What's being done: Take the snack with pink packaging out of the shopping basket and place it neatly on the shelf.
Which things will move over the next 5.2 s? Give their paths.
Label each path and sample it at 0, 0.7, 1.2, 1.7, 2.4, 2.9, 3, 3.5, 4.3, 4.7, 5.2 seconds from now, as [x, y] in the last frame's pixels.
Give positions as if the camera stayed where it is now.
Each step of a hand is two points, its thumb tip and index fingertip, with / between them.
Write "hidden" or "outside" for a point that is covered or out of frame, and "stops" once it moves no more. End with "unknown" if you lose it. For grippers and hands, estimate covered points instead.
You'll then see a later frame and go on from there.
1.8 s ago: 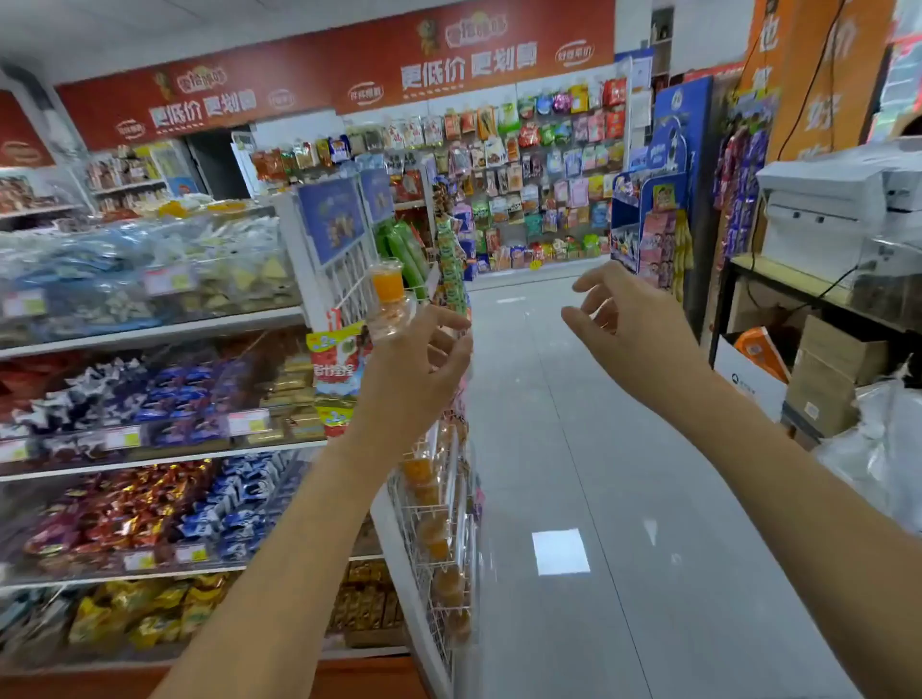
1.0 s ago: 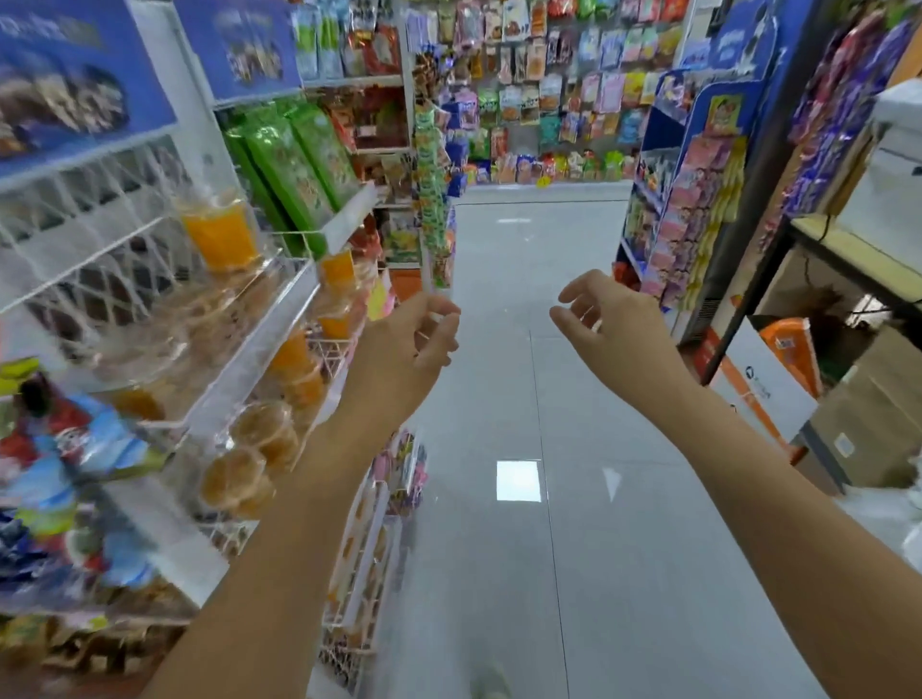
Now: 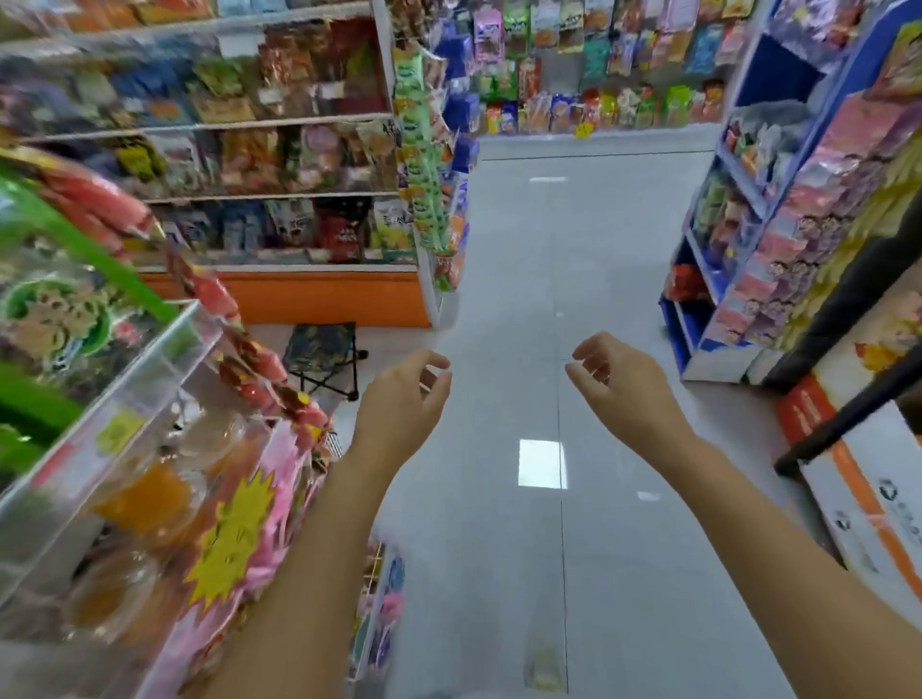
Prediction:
left hand: [445, 371]/[447, 369] [402, 235]/[404, 236] [355, 202]/[356, 207] [311, 188]/[313, 192] [174, 266]/[178, 272] [131, 321]/[132, 324] [123, 329]/[127, 329] [129, 379]/[133, 378] [216, 445]/[226, 448] [222, 461]/[225, 462] [239, 456]/[237, 469]
right hand: [569, 363]/[575, 358] [488, 222]/[492, 222] [426, 184]/[431, 185] [353, 166]/[355, 168] [211, 216]/[215, 221] [100, 266]/[104, 272] [92, 282]/[97, 289] [76, 364]/[72, 376] [197, 434]/[192, 445] [203, 436]/[200, 439] [238, 438]/[234, 444]

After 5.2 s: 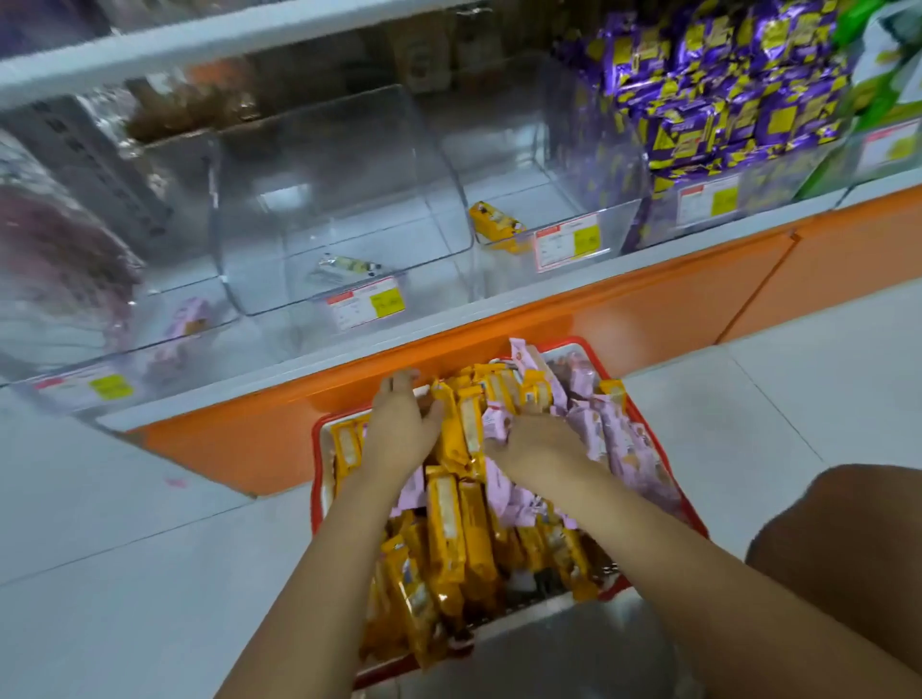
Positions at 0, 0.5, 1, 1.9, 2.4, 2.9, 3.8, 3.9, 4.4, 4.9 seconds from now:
single pink snack packet: [182, 331] [182, 331] [182, 331] [180, 318] [160, 342] [85, 299] stops
pair of pink snack packets: [504, 468] [493, 447] [270, 261] [133, 224] [201, 290] [202, 317] [153, 283] stops
pair of pink snack packets: [409, 490] [409, 490] [409, 490] [409, 490] [409, 490] [409, 490] [409, 490] [409, 490] [409, 490] [379, 440]
left hand: [435, 398]/[416, 376] [306, 389]/[306, 399] [176, 328]/[146, 333] [174, 324]/[177, 321] [128, 336]/[140, 337] [27, 360]/[70, 365] [35, 357]/[57, 353] [11, 357]/[37, 364] [306, 523]/[321, 478] [315, 522]/[321, 522]
right hand: [486, 436]/[516, 436] [462, 444]/[503, 412] [220, 255]/[250, 221] [61, 234]/[119, 187] [157, 298]/[198, 275] [126, 342]/[182, 306] [83, 270]/[124, 284] [82, 267]/[126, 292] [394, 469]/[433, 434] [373, 486]/[401, 412]

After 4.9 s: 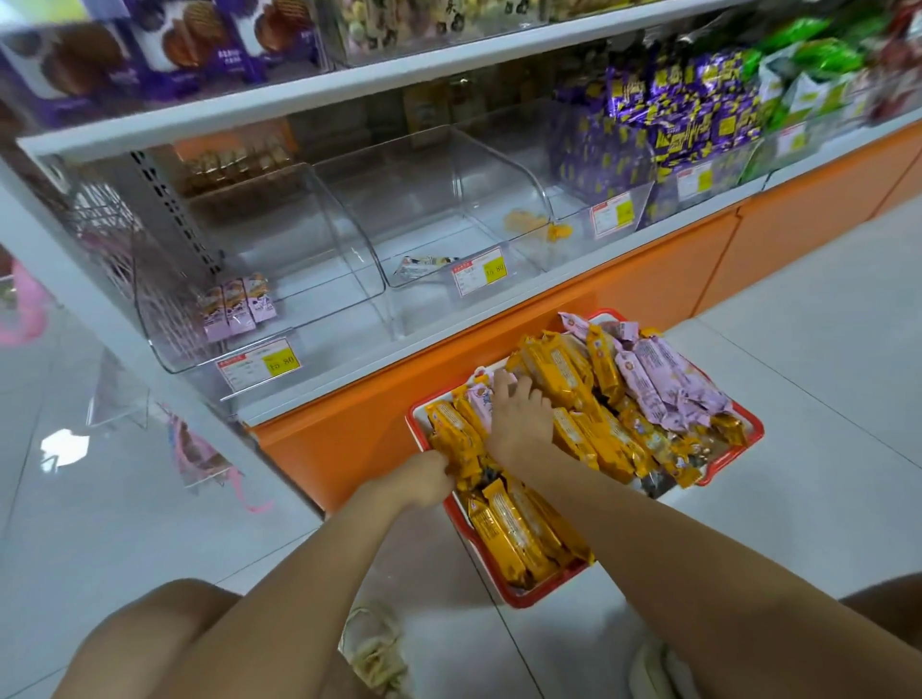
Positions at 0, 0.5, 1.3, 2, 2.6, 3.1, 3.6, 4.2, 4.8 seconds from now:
pair of pink snack packets: [486, 399] [443, 370] [313, 272] [278, 252] [289, 288] stops
pair of pink snack packets: [647, 380] [647, 380] [647, 380] [647, 380] [647, 380] [647, 380] [647, 380] [651, 357] [493, 310]
left hand: [451, 475]/[448, 481] [445, 356]/[452, 371] [288, 262]/[297, 262] [230, 309]/[244, 307] [249, 319]/[248, 348] [390, 337]/[371, 361] [540, 405]/[534, 360] [586, 375]/[574, 351] [492, 289]/[501, 305]
right hand: [489, 439]/[503, 370] [420, 407]/[451, 317] [313, 233]/[320, 231] [282, 283]/[296, 282] [270, 271]/[290, 270] [436, 303]/[457, 319] [635, 402]/[685, 373] [625, 362]/[650, 379] [532, 301]/[526, 262]

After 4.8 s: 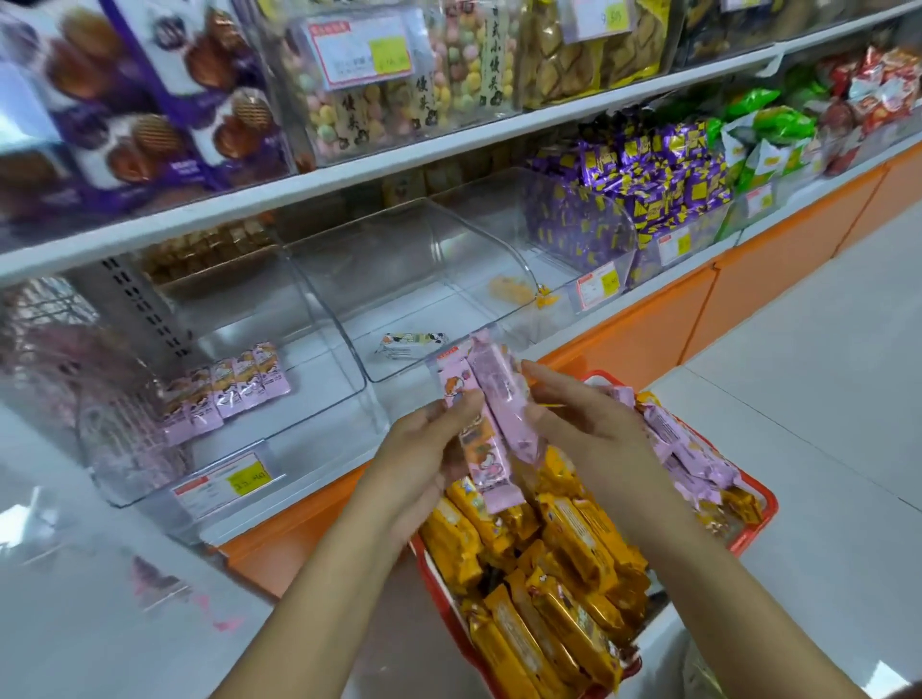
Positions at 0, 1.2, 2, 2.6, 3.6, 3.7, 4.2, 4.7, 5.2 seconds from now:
pair of pink snack packets: [487, 415] [291, 345] [300, 353] stops
pair of pink snack packets: [684, 444] [684, 444] [684, 444] [684, 444] [697, 452] [709, 453] [524, 446] [389, 427] [233, 401]
left hand: [485, 399]/[494, 406] [217, 426]/[204, 471] [275, 408]/[291, 417] [525, 473]/[526, 456] [563, 451]/[558, 447] [576, 446]/[568, 449] [487, 409]/[498, 426] [388, 415]/[415, 408] [238, 404]/[254, 412]
right hand: [530, 408]/[520, 364] [290, 353]/[284, 322] [278, 344]/[273, 332] [653, 424]/[679, 405] [643, 442]/[676, 449] [643, 445]/[669, 455] [556, 382]/[539, 426] [413, 402]/[404, 373] [242, 450]/[258, 348]

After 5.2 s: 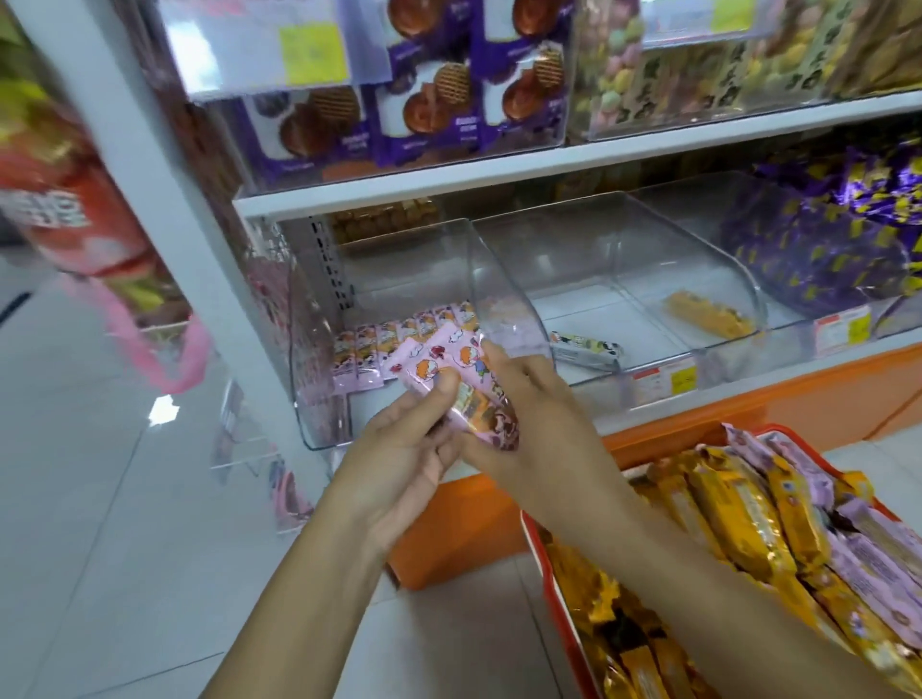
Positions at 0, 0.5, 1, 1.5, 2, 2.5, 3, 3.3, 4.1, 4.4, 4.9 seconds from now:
pair of pink snack packets: [458, 380] [383, 407] [371, 415] [361, 398] stops
pair of pink snack packets: [895, 579] [895, 579] [895, 579] [895, 579] [895, 579] [895, 579] [921, 584] outside [649, 439] [617, 422] [556, 430]
left hand: [455, 383]/[465, 395] [323, 425]/[324, 476] [326, 423]/[327, 473] [560, 484]/[533, 518] [749, 570]/[733, 499] [769, 553]/[744, 511] [789, 564]/[757, 511] [842, 544]/[819, 520] [652, 451]/[646, 438] [575, 456]/[592, 432] [558, 456]/[562, 431]
right hand: [448, 431]/[478, 327] [375, 424]/[393, 410] [371, 398]/[373, 414] [605, 417]/[605, 439] [898, 565]/outside [904, 592]/outside [911, 596]/outside outside [693, 463]/[711, 422] [704, 389]/[672, 409] [585, 430]/[566, 437]

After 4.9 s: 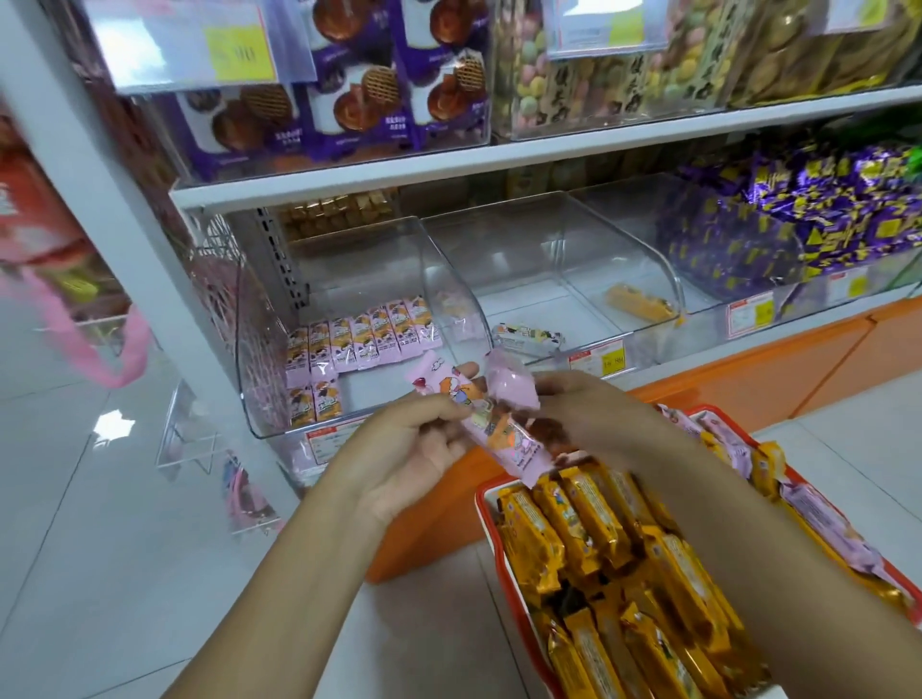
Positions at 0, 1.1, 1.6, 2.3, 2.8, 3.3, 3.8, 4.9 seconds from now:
pair of pink snack packets: [493, 408] [395, 356] [417, 361] [366, 384] stops
pair of pink snack packets: [831, 526] [831, 526] [831, 526] [831, 526] [831, 526] [831, 526] [835, 520] [734, 445]
left hand: [488, 427]/[490, 404] [365, 345]/[379, 331] [331, 398]/[321, 432] [343, 382]/[341, 413] [618, 500]/[611, 514] [702, 521]/[690, 468] [709, 529]/[694, 480] [620, 417]/[639, 419]
right hand: [518, 407]/[501, 414] [397, 337]/[391, 320] [379, 364]/[400, 354] [358, 350]/[389, 362] [715, 450]/[735, 468] [835, 538]/[847, 543] [784, 493]/[826, 535] [706, 435]/[734, 427]

